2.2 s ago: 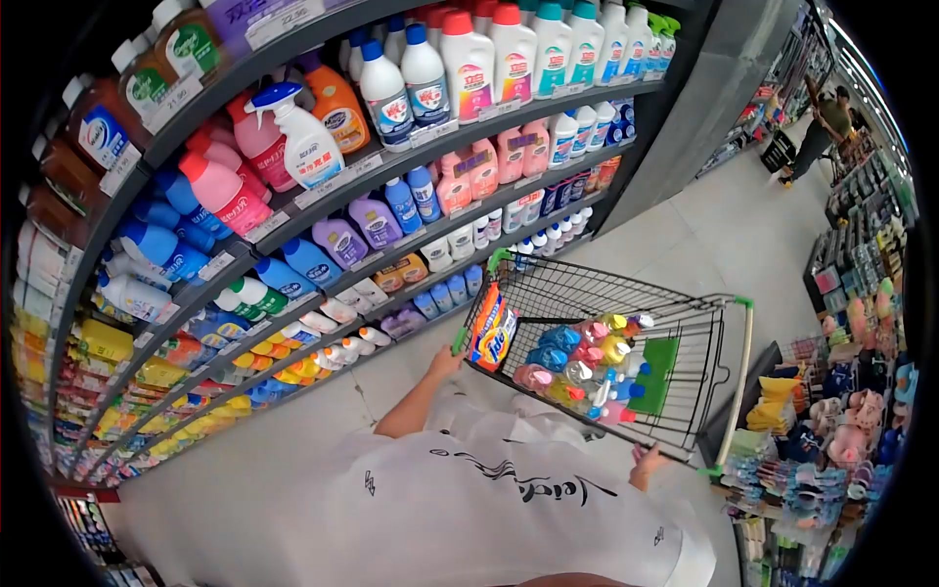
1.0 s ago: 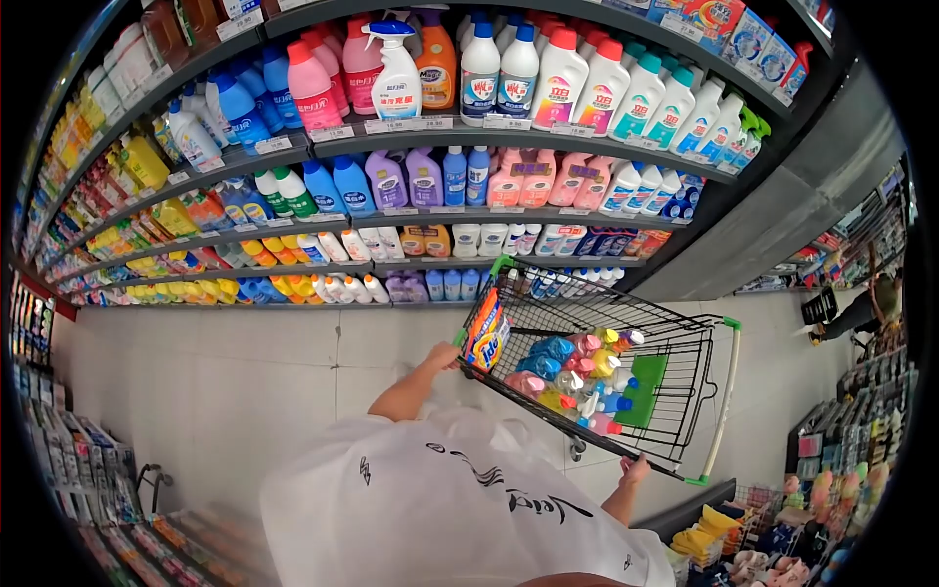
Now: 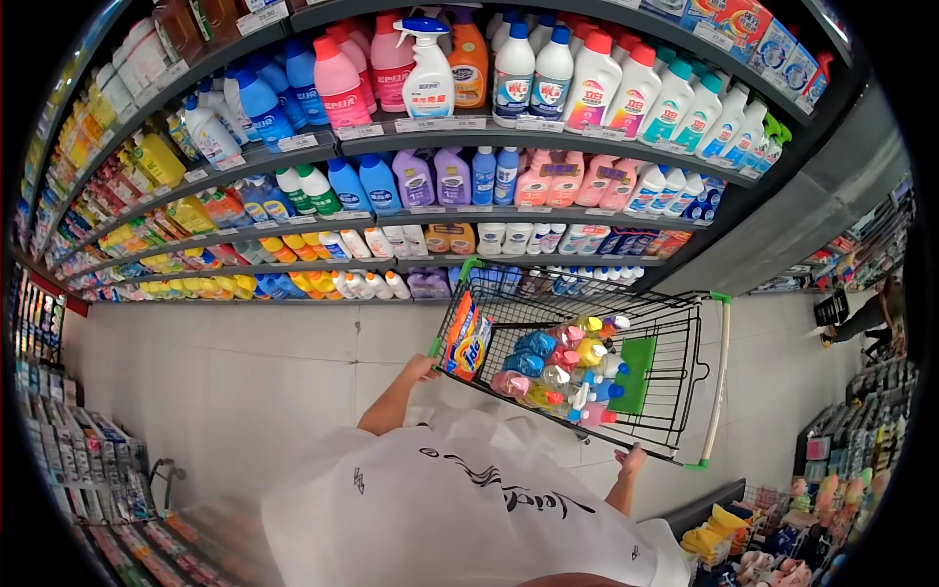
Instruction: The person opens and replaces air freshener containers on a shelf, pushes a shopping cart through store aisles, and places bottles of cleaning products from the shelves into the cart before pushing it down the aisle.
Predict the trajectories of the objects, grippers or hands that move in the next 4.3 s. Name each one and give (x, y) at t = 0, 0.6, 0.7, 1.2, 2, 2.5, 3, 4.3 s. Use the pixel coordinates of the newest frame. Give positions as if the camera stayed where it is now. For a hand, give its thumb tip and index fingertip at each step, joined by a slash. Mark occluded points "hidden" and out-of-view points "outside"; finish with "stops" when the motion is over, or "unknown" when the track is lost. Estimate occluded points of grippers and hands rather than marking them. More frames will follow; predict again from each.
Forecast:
black wire shopping cart with green trim: (578, 360) (523, 349) (519, 349) (489, 343) (456, 322) (442, 333) (436, 335) (467, 314)
orange spray bottle with purple trigger: (612, 326) (612, 326) (612, 326) (612, 326) (612, 326) (612, 326) (612, 326) (493, 292)
left hand: (438, 361)/(437, 368) (378, 371)/(380, 382) (370, 373)/(373, 383) (342, 381)/(342, 386) (327, 376)/(319, 376) (320, 365)/(317, 368) (324, 359)/(309, 358) (437, 348)/(438, 337)
right hand: (637, 441)/(630, 444) (600, 422)/(601, 425) (593, 420)/(594, 424) (563, 412)/(562, 417) (532, 404)/(533, 411) (531, 403)/(529, 420) (507, 360)/(519, 377) (493, 281)/(501, 273)

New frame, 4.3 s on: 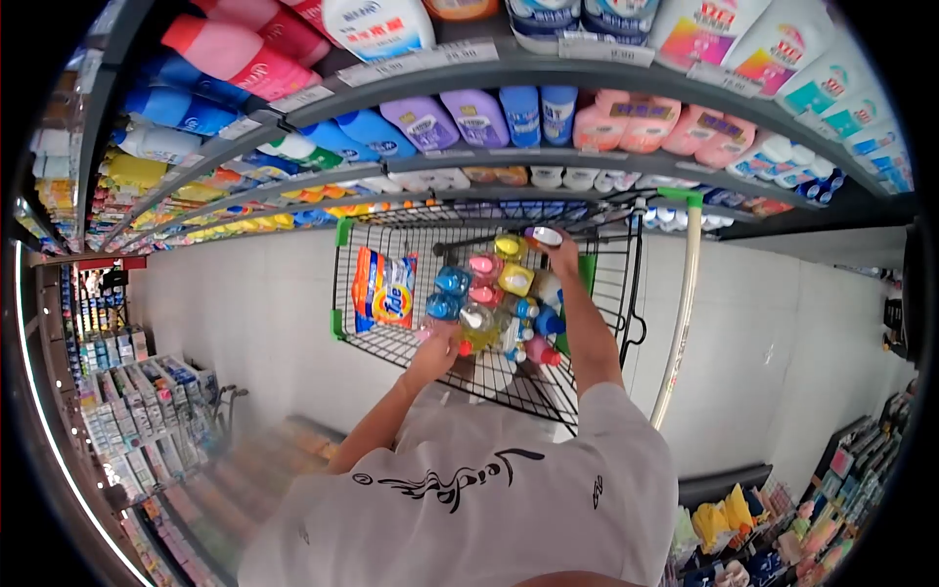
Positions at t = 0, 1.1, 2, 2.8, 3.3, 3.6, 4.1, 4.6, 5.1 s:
orange spray bottle with purple trigger: (540, 249) (236, 398) (228, 11) outside outside outside outside outside outside
white spray bottle with blue trigger: (379, 22) (379, 22) outside outside stops
left hand: (455, 344)/(458, 331) (437, 328)/(426, 265) (361, 28)/outside (341, 32)/(338, 6) (344, 33)/(338, 2) (340, 33)/(336, 5) (344, 32)/(337, 1) (345, 31)/(341, 4) (348, 221)/(339, 203)
right hand: (538, 243)/(550, 231) (370, 266)/(411, 249) outside outside outside outside outside outside (509, 328)/(520, 317)

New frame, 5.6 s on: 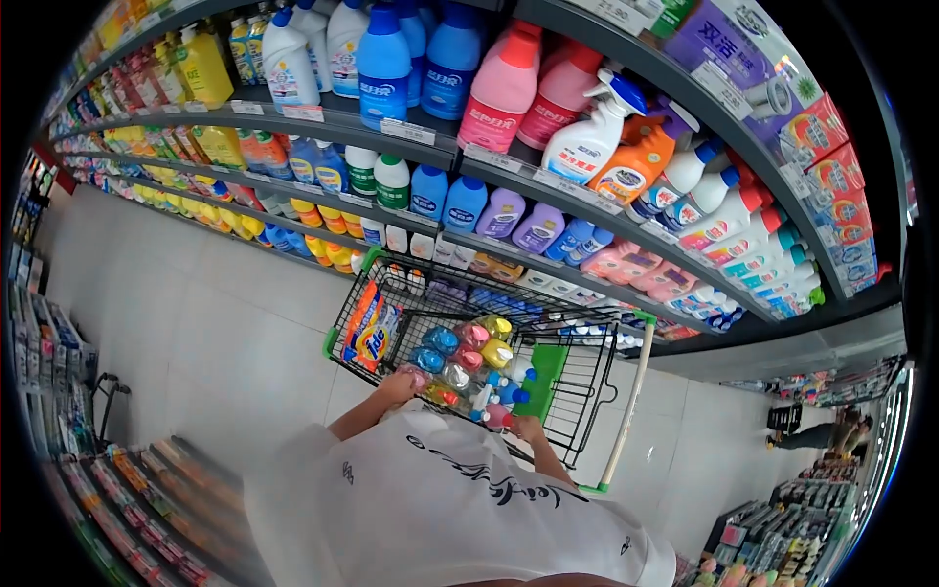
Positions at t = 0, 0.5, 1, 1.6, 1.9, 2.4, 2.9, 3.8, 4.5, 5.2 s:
black wire shopping cart with green trim: (484, 360) (483, 358) (482, 357) (482, 356) (483, 355) (483, 355) (483, 362) (467, 355) (459, 345) (482, 352)
right hand: (510, 424)/(508, 425) (500, 427)/(501, 430) (502, 425)/(501, 427) (503, 428)/(503, 430) (502, 427)/(504, 430) (502, 430)/(503, 434) (482, 277)/(487, 263) (468, 124)/(499, 109) (461, 124)/(496, 106) (530, 428)/(534, 425)

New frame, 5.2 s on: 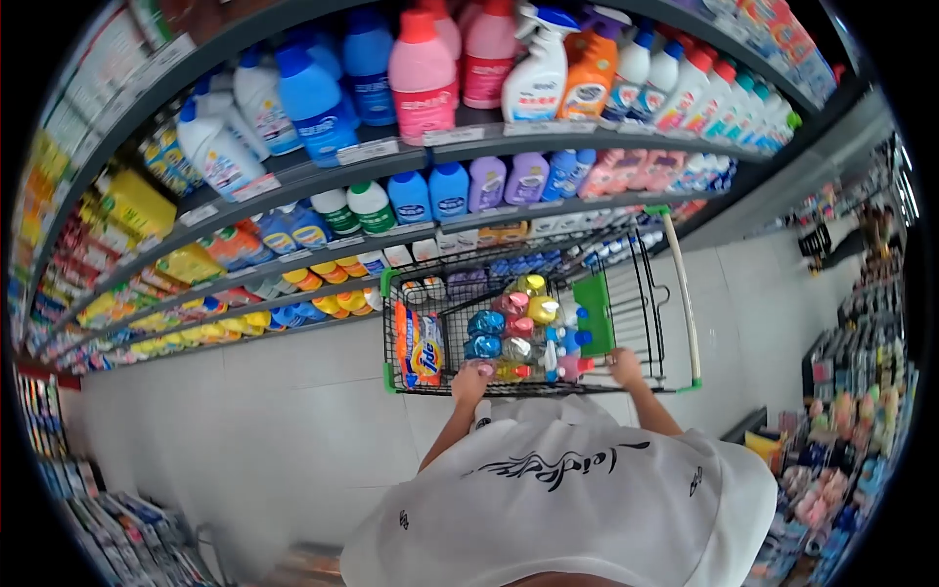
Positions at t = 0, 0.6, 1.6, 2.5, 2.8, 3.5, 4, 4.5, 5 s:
black wire shopping cart with green trim: (531, 316) (548, 319) (584, 347) (574, 353) (564, 357) (521, 370) (477, 386) (419, 401) (353, 423)
left hand: (484, 373)/(477, 372) (488, 376)/(481, 377) (541, 398)/(525, 399) (543, 414)/(534, 399) (532, 417)/(524, 410) (478, 431)/(470, 431) (436, 441)/(414, 453) (403, 459)/(404, 462) (353, 476)/(362, 478)
right hand: (608, 360)/(609, 356) (687, 333)/(700, 323) (689, 308)/(679, 307) (691, 315)/(679, 314) (683, 317)/(671, 317) (642, 325)/(631, 328) (598, 338)/(587, 343) (537, 364)/(534, 368) (472, 387)/(475, 392)

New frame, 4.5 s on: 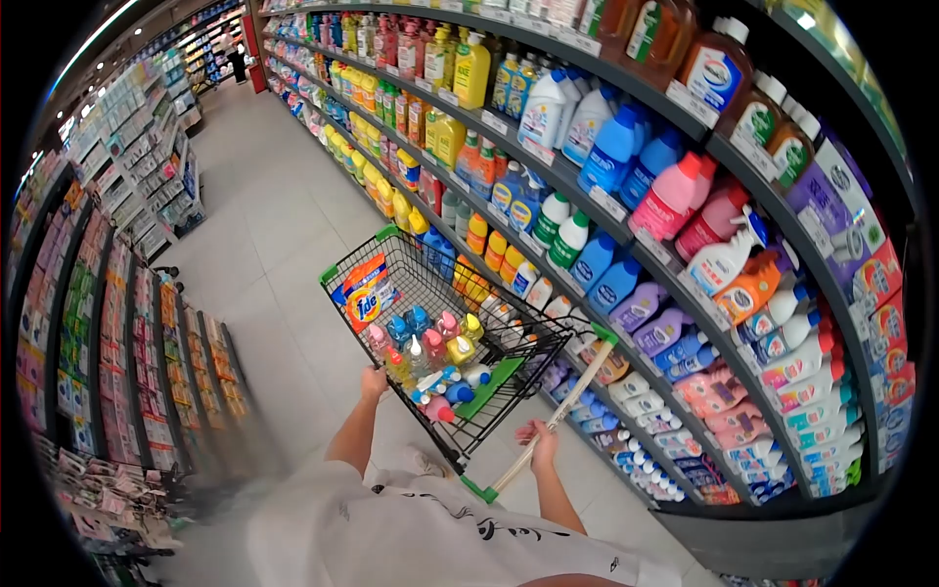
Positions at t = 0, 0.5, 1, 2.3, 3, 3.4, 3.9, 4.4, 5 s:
black wire shopping cart with green trim: (452, 349) (406, 304) (371, 273) (340, 181) (314, 147) (306, 137) (300, 123) (294, 113) (285, 104)
left hand: (385, 366)/(381, 370) (349, 329)/(349, 339) (357, 342)/(340, 338) (285, 259)/(285, 266) (273, 202)/(272, 206) (270, 185)/(268, 190) (265, 170)/(263, 175) (260, 152)/(258, 157) (256, 138)/(257, 141)
right hand: (538, 420)/(530, 423) (490, 379)/(486, 386) (439, 332)/(435, 341) (423, 177)/(417, 194) (384, 139)/(388, 152) (369, 128)/(373, 137) (356, 113)/(359, 124) (343, 105)/(350, 112) (330, 95)/(334, 101)

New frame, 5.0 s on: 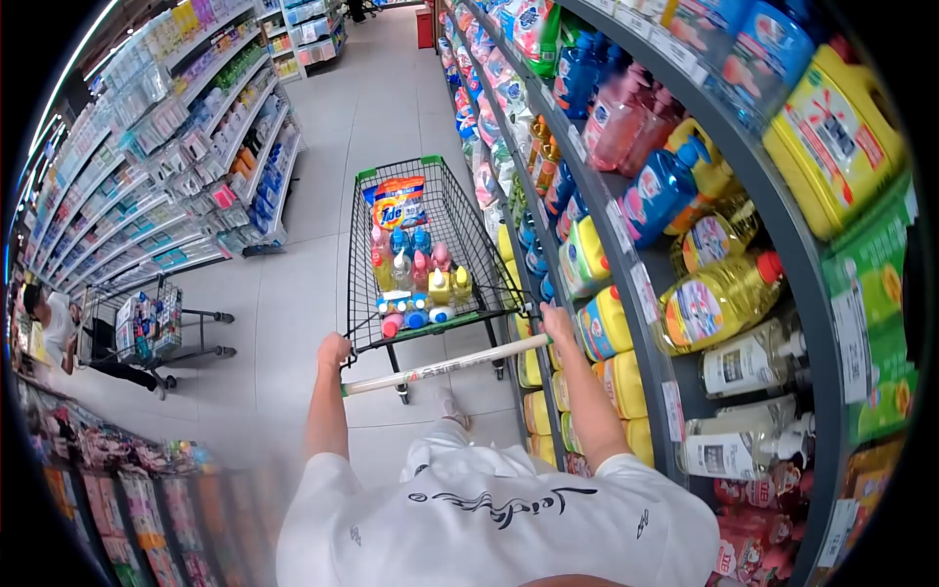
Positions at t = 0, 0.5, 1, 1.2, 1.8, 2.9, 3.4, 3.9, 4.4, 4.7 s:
black wire shopping cart with green trim: (425, 267) (415, 206) (414, 163) (409, 144) (401, 104) (401, 66) (405, 52) (404, 39) (402, 29) (402, 25)
left hand: (344, 344)/(345, 352) (342, 269)/(337, 274) (339, 216)/(339, 224) (337, 197)/(335, 205) (332, 152)/(330, 158) (354, 94)/(353, 97) (361, 73)/(359, 76) (364, 59)/(360, 63) (367, 46)/(364, 50) (369, 43)/(366, 48)
right hand: (540, 304)/(544, 321) (516, 230)/(522, 249) (498, 177)/(501, 194) (487, 153)/(487, 167) (461, 117)/(459, 127) (450, 78)/(452, 86) (451, 65)/(452, 72) (444, 48)/(445, 55) (437, 36)/(438, 42) (435, 30)/(438, 35)

